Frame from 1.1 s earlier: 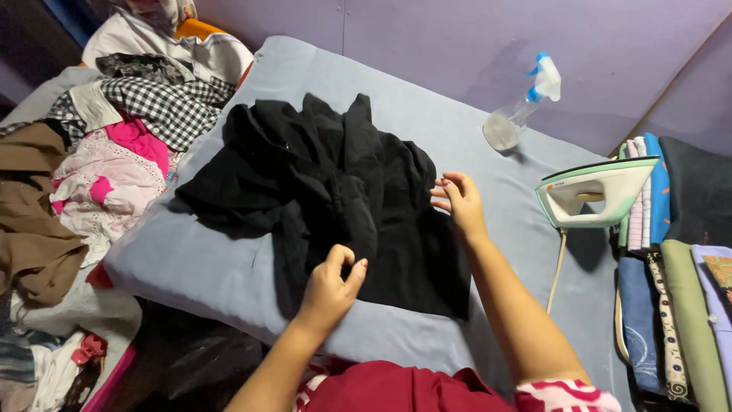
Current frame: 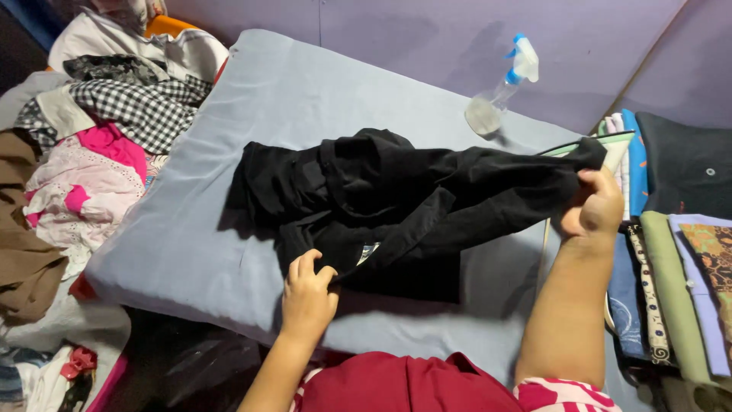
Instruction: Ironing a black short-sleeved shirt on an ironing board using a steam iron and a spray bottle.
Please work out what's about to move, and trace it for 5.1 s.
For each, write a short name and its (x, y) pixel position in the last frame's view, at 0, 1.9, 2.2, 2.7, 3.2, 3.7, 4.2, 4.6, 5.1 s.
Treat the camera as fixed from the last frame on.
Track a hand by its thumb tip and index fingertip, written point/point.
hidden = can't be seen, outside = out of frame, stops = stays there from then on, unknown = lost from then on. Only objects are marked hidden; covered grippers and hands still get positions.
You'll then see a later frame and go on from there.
black short-sleeved shirt: (383, 206) (303, 65) (287, 58) (311, 169) (311, 171) (308, 173) (313, 172) (329, 167) (318, 171)
left hand: (327, 290)/(330, 276) outside (97, 25)/(108, 14) (268, 280)/(233, 262) (318, 250)/(298, 250) (317, 250)/(302, 247) (447, 314)/(444, 297) (489, 268)/(475, 220) (487, 334)/(485, 327)
right hand: (587, 174)/(581, 162) (660, 30)/(682, 2) (666, 20)/outside (492, 232)/(491, 220) (480, 214)/(484, 215) (456, 174)/(467, 170) (474, 192)/(488, 199) (478, 129)/(484, 133) (491, 194)/(493, 197)

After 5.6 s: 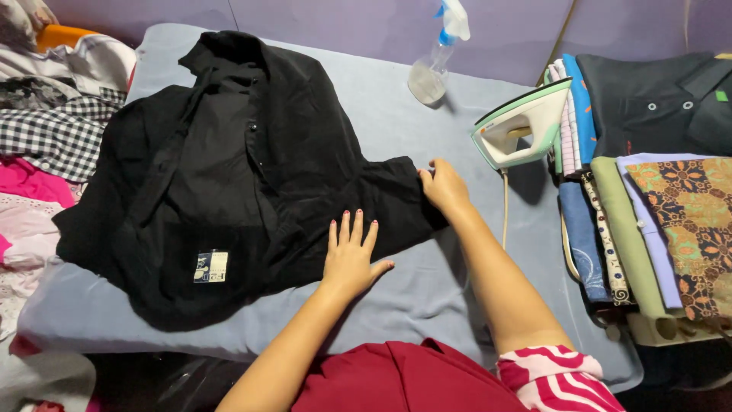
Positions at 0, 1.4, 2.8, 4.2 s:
black short-sleeved shirt: (249, 183) (242, 188) (235, 180) (241, 186)
clear spray bottle with blue and white nozzle: (436, 63) (436, 63) (488, 275) (456, 114)
left hand: (393, 267)/(373, 223) (349, 219)/(314, 201) (337, 288)/(314, 263) (272, 254)/(256, 259)
right hand: (420, 173)/(429, 171) (385, 196)/(400, 166) (464, 259)/(469, 228) (457, 91)/(470, 68)

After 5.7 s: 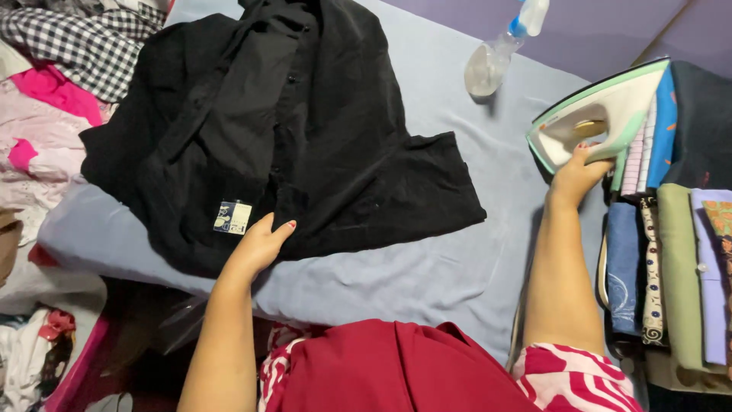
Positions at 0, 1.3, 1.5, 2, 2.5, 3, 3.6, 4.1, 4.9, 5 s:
black short-sleeved shirt: (280, 137) (262, 136) (266, 135) (261, 138) (269, 135) (264, 139) (266, 138) (268, 139) (274, 142) (277, 144)
white and mint green iron: (600, 120) (415, 211) (410, 214) (349, 228) (395, 223) (335, 213) (296, 191) (296, 191) (520, 265) (538, 262)
left hand: (292, 223)/(293, 221) (274, 215)/(266, 225) (276, 216)/(269, 225) (274, 204)/(260, 207) (258, 170)/(251, 169) (242, 172)/(242, 174) (242, 175)/(239, 174) (243, 182)/(239, 181) (410, 177)/(406, 160) (434, 160)/(431, 139)
right hand: (585, 144)/(602, 140) (420, 207)/(442, 192) (416, 212)/(438, 196) (347, 231)/(375, 217) (392, 220)/(423, 217) (326, 210)/(358, 205) (291, 182)/(314, 175) (288, 183)/(312, 176) (542, 254)/(561, 252) (562, 256)/(578, 256)

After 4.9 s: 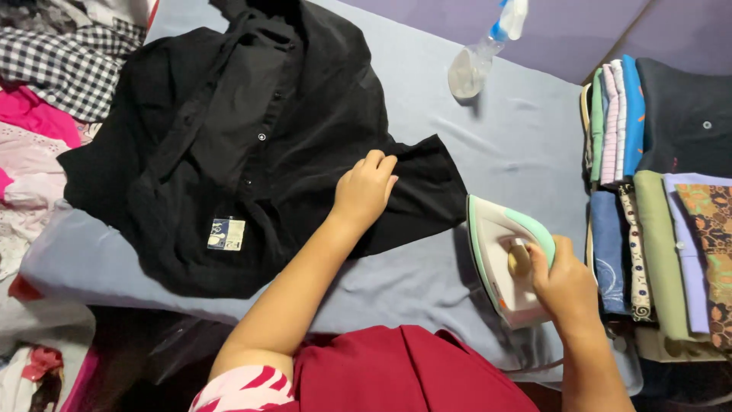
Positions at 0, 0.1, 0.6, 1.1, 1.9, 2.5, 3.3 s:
black short-sleeved shirt: (257, 154) (261, 155) (275, 151) (282, 143) (263, 148) stops
white and mint green iron: (509, 261) (525, 257) (556, 257) (554, 228) (457, 183) (450, 184) (443, 192)
left hand: (397, 181)/(392, 164) (419, 163)/(414, 142) (469, 174)/(456, 156) (470, 230)/(467, 228) (399, 147)/(392, 130) (363, 159)/(347, 129) (309, 258)/(308, 248)
right hand: (529, 249)/(546, 245) (548, 249)/(563, 248) (581, 252)/(595, 250) (580, 216)/(597, 218) (465, 159)/(486, 162) (452, 166)/(474, 163) (441, 187)/(463, 176)

